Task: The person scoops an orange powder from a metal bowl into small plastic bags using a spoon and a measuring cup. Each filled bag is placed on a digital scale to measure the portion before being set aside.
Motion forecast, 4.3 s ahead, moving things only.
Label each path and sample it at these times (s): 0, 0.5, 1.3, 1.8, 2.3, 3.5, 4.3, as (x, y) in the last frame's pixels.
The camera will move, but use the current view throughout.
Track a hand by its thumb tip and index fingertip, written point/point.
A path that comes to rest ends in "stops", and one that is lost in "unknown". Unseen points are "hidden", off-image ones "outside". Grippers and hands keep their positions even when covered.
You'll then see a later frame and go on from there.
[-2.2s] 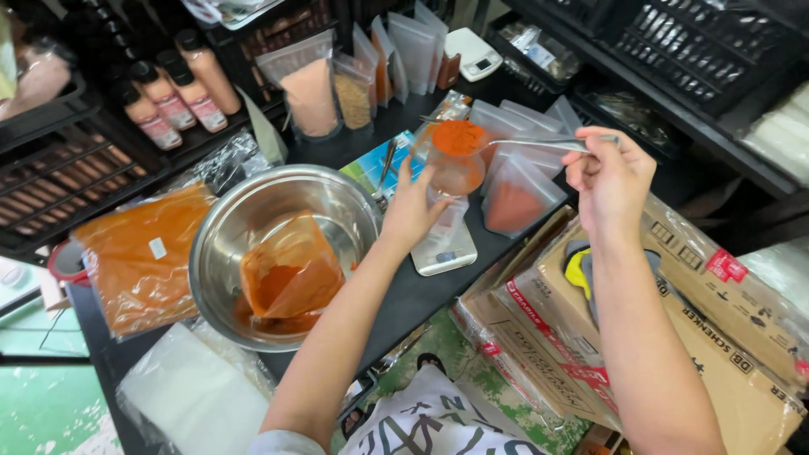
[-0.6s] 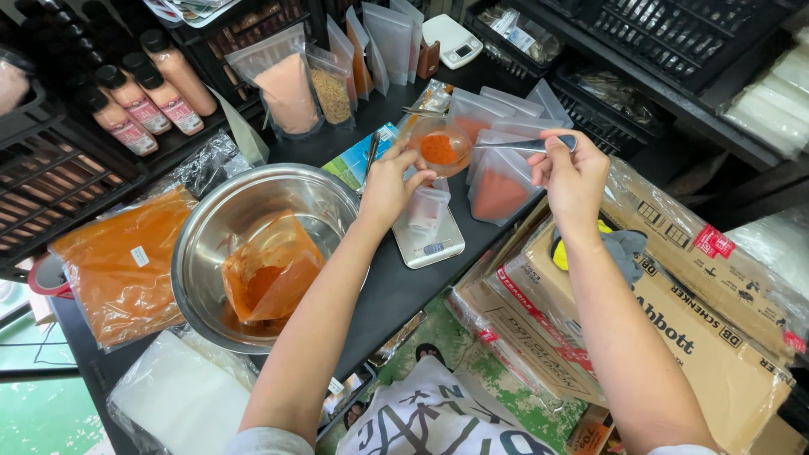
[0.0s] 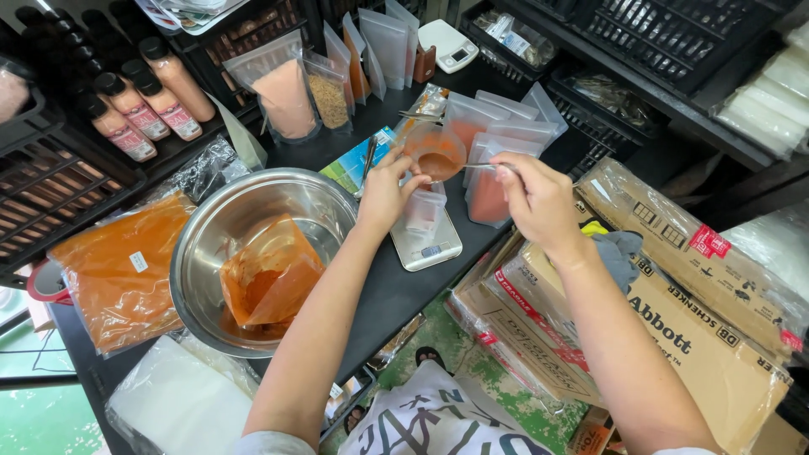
metal spoon: (478, 166) (469, 166) (340, 225) (276, 286) (313, 258) (512, 141) (492, 151)
translucent plastic funnel: (435, 154) (433, 154) (222, 161) (154, 238) (187, 204) (434, 150) (435, 152)
left hand: (430, 177)/(418, 176) (428, 178)/(417, 177) (233, 200)/(222, 203) (175, 273)/(164, 276) (206, 243)/(195, 246) (429, 178)/(414, 176) (428, 176)/(416, 173)
right hand: (502, 166)/(489, 162) (492, 169)/(478, 164) (379, 209)/(367, 204) (278, 284)/(273, 283) (353, 237)/(344, 236) (580, 141)/(566, 131) (543, 149)/(527, 143)

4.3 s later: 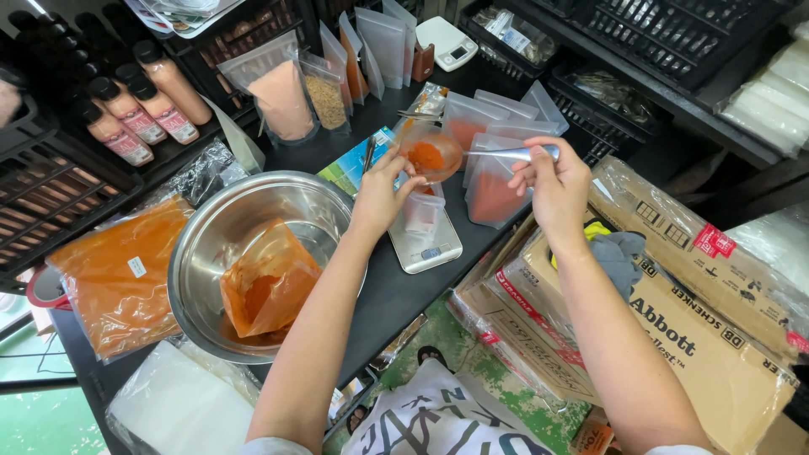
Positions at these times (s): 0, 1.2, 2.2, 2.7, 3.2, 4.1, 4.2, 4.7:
metal spoon: (487, 153) (495, 152) (302, 277) (294, 302) stops
translucent plastic funnel: (430, 154) (436, 154) (184, 337) (233, 334) (226, 331) stops
frosted zip pouch: (422, 215) (422, 215) (422, 215) (406, 185) (422, 224) (426, 251) (422, 248) (430, 251)
left hand: (423, 178)/(411, 176) (425, 175)/(413, 174) (196, 368)/(188, 375) (250, 359)/(213, 353) (303, 299)/(278, 280) (411, 209)/(419, 207) (403, 209)/(409, 206) (424, 208)/(430, 207)
right hand: (539, 151)/(522, 144) (558, 150)/(542, 142) (339, 258)/(330, 255) (382, 188)/(397, 153) (414, 195)/(419, 193) (432, 212)/(451, 213) (436, 216)/(454, 217) (440, 214)/(447, 215)

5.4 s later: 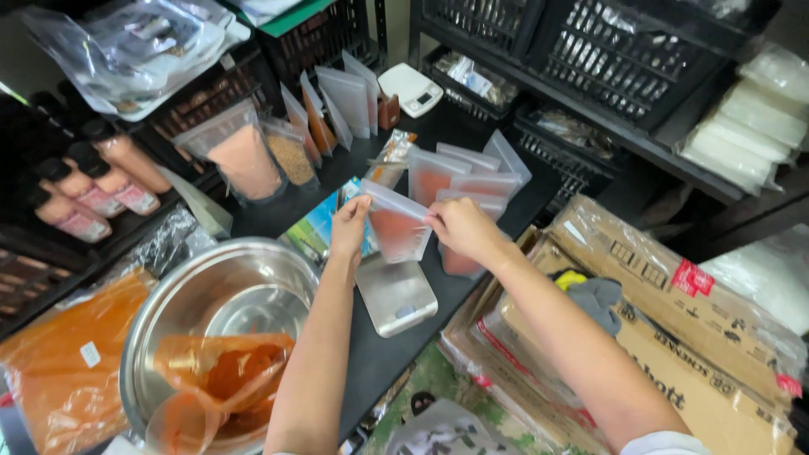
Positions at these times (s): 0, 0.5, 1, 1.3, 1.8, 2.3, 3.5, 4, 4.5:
frosted zip pouch: (397, 225) (406, 193) (414, 194) stops
left hand: (369, 196)/(371, 194) (398, 179)/(386, 184) (339, 186)/(348, 173) (171, 353)/(191, 309) outside outside outside outside outside
right hand: (427, 218)/(434, 225) (432, 199)/(434, 197) (345, 236)/(334, 198) (143, 397)/(114, 359) outside outside outside outside outside

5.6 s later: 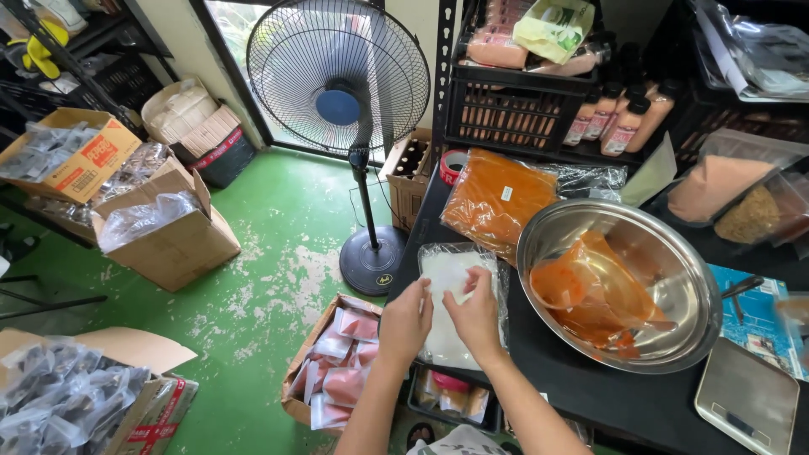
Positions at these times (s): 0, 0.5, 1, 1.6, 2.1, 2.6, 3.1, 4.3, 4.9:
translucent plastic funnel: (557, 283) (557, 283) (557, 283) (557, 283) (557, 283) (557, 282) (601, 257) (541, 266) (532, 263)
frosted zip pouch: (442, 303) (431, 309) (431, 299) (431, 298) (455, 292) (428, 319) (477, 300) (516, 298) (510, 296)
left hand: (428, 296)/(428, 282) (446, 326)/(430, 296) (393, 293)/(383, 288) (387, 289)/(386, 288) (429, 288)/(397, 264) (469, 315)/(477, 292) (513, 326)/(493, 256) (536, 316)/(496, 254) (528, 314)/(487, 254)
right hand: (446, 295)/(467, 275) (439, 323)/(421, 297) (462, 316)/(455, 278) (454, 311)/(452, 277) (482, 302)/(487, 277) (550, 313)/(549, 296) (608, 293)/(604, 285) (628, 284)/(621, 276) (619, 293)/(609, 296)

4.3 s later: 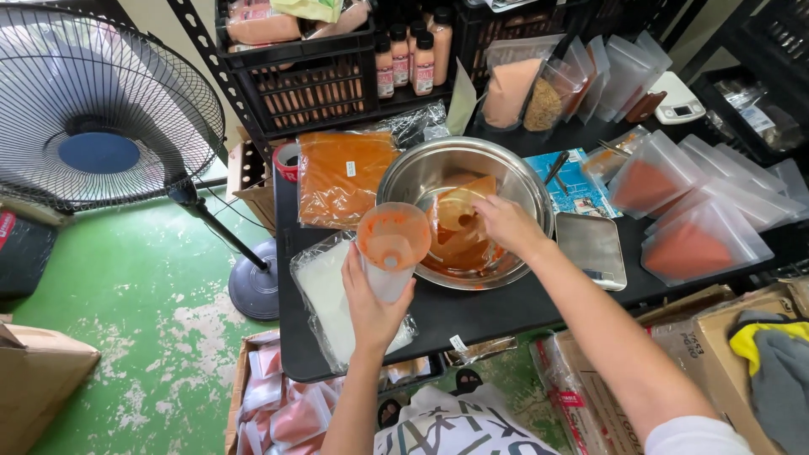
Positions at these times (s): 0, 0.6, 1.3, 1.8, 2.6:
metal spoon: (473, 219) (471, 229) (474, 218) (508, 189) (736, 260)
translucent plastic funnel: (393, 238) (385, 237) (387, 232) (428, 217) (626, 236)
frosted zip pouch: (384, 278) (380, 279) (378, 272) (415, 253) (606, 274)
left hand: (412, 282)/(351, 244) (406, 283)/(343, 246) (404, 279)/(346, 241) (433, 271)/(384, 222) (630, 279)/(578, 222)
right hand: (477, 210)/(470, 205) (477, 218)/(471, 223) (519, 214)/(513, 212) (565, 190)/(559, 182) outside/(803, 299)

